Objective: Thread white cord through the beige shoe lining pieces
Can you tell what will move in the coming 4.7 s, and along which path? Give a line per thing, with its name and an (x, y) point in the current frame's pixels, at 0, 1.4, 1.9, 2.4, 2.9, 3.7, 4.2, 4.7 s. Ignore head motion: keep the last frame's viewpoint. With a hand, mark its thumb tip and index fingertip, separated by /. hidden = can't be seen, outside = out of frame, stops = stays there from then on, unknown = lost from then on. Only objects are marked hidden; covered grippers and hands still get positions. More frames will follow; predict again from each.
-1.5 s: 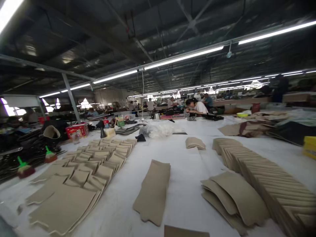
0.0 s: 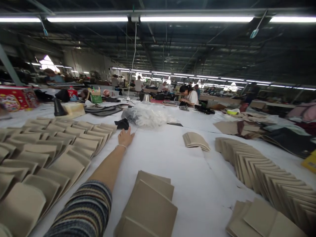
black cloth: (122, 124) (142, 136) hidden hidden hidden hidden hidden hidden
left hand: (133, 135)/(130, 130) (142, 132)/(140, 131) unknown

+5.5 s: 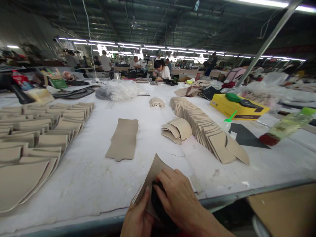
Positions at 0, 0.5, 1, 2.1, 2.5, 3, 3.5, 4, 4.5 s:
black cloth: (160, 203) (168, 192) (171, 193) (166, 195) (163, 201) (169, 200) (164, 199) (164, 207) (181, 187)
beige lining piece with tab: (151, 186) (155, 188) (152, 187) (152, 187) (151, 183) (153, 184) (151, 181) (151, 181) (154, 193)
left hand: (149, 186)/(151, 179) (148, 185)/(149, 175) (147, 185)/(146, 172) (148, 185)/(148, 173) (146, 184)/(147, 171) (143, 185)/(145, 173) (146, 185)/(144, 172) (144, 184)/(143, 173) (145, 176)/(148, 171)
right hand: (162, 179)/(160, 182) (165, 176)/(164, 179) (166, 177)/(164, 179) (160, 178)/(159, 180) (160, 180)/(159, 181) (163, 179)/(161, 180) (161, 178)/(160, 180) (159, 189)/(158, 191) (172, 170)/(170, 172)

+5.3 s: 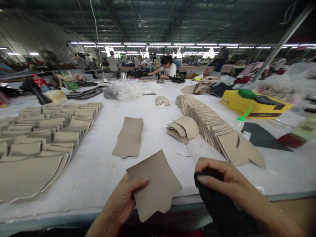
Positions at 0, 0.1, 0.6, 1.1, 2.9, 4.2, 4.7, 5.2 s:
black cloth: (220, 201) (204, 172) (162, 185) (168, 180) (122, 105) stops
beige lining piece with tab: (154, 185) (153, 187) (144, 185) (145, 182) hidden (148, 176) stops
left hand: (148, 178)/(146, 164) (147, 182)/(146, 166) (143, 169)/(145, 166) (145, 167)/(147, 164) unknown
right hand: (197, 175)/(197, 174) (197, 150)/(196, 143) (157, 170)/(155, 173) (162, 166)/(160, 168) (133, 124)/(132, 130) (155, 163)/(151, 164) (156, 163)/(152, 163) (156, 162)/(153, 165)

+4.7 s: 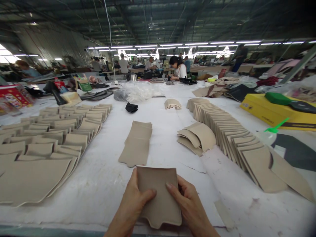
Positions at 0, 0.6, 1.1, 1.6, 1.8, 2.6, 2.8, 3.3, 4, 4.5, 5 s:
beige lining piece with tab: (159, 196) (159, 196) (161, 194) (164, 193) (163, 192) (167, 191) (206, 152) (198, 132) (195, 133) (194, 130) hidden
small stack of curved beige lining pieces: (197, 138) (197, 138) (197, 138) (197, 138) (197, 138) (197, 138) (197, 138) (197, 138) (191, 134) (194, 132) (187, 134)
left hand: (154, 188)/(147, 169) (157, 187)/(147, 166) (148, 180)/(142, 165) (156, 191)/(163, 192) (155, 191)/(162, 191) (148, 185)/(147, 192) (122, 155)/(120, 147) (158, 140)/(152, 138) (191, 119)/(189, 125) (192, 125)/(186, 119) (185, 139)/(176, 124)
right hand: (167, 182)/(161, 180) (167, 181)/(162, 182) (168, 181)/(164, 175) (166, 182)/(163, 178) (165, 182)/(162, 177) (172, 181)/(166, 176) (214, 146)/(208, 145) (203, 131)/(203, 128) (201, 129)/(201, 125) (201, 127)/(206, 122) (189, 145)/(192, 131)

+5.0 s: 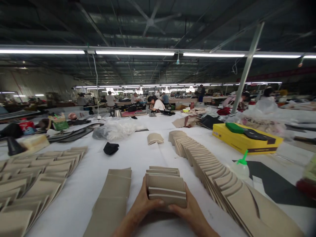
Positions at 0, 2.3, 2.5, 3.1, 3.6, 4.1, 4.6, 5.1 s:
small stack of curved beige lining pieces: (166, 188) (158, 147) stops
beige lining piece with tab: (106, 219) (106, 219) (104, 229) outside hidden hidden hidden hidden
right hand: (170, 204)/(173, 179) (131, 182)/(129, 180) (118, 207)/(118, 201) outside unknown

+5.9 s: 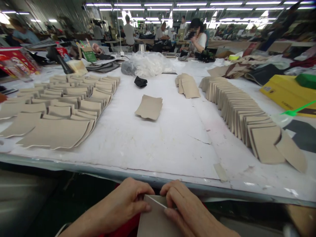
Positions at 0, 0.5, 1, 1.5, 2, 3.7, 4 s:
beige lining piece with tab: (156, 219) (157, 223) (162, 224) (167, 223) (171, 223) (165, 201) (163, 212)
left hand: (148, 211)/(154, 209) (147, 206)/(154, 213) (161, 203)/(166, 211) (163, 203)/(164, 213) (169, 201)/(168, 212) (164, 199)/(156, 206) (162, 193)/(159, 203)
right hand: (173, 209)/(174, 213) (171, 203)/(171, 209) (169, 205)/(172, 209) (173, 212)/(172, 208) (172, 210)/(172, 210) (172, 204)/(183, 213) (170, 204)/(172, 208)

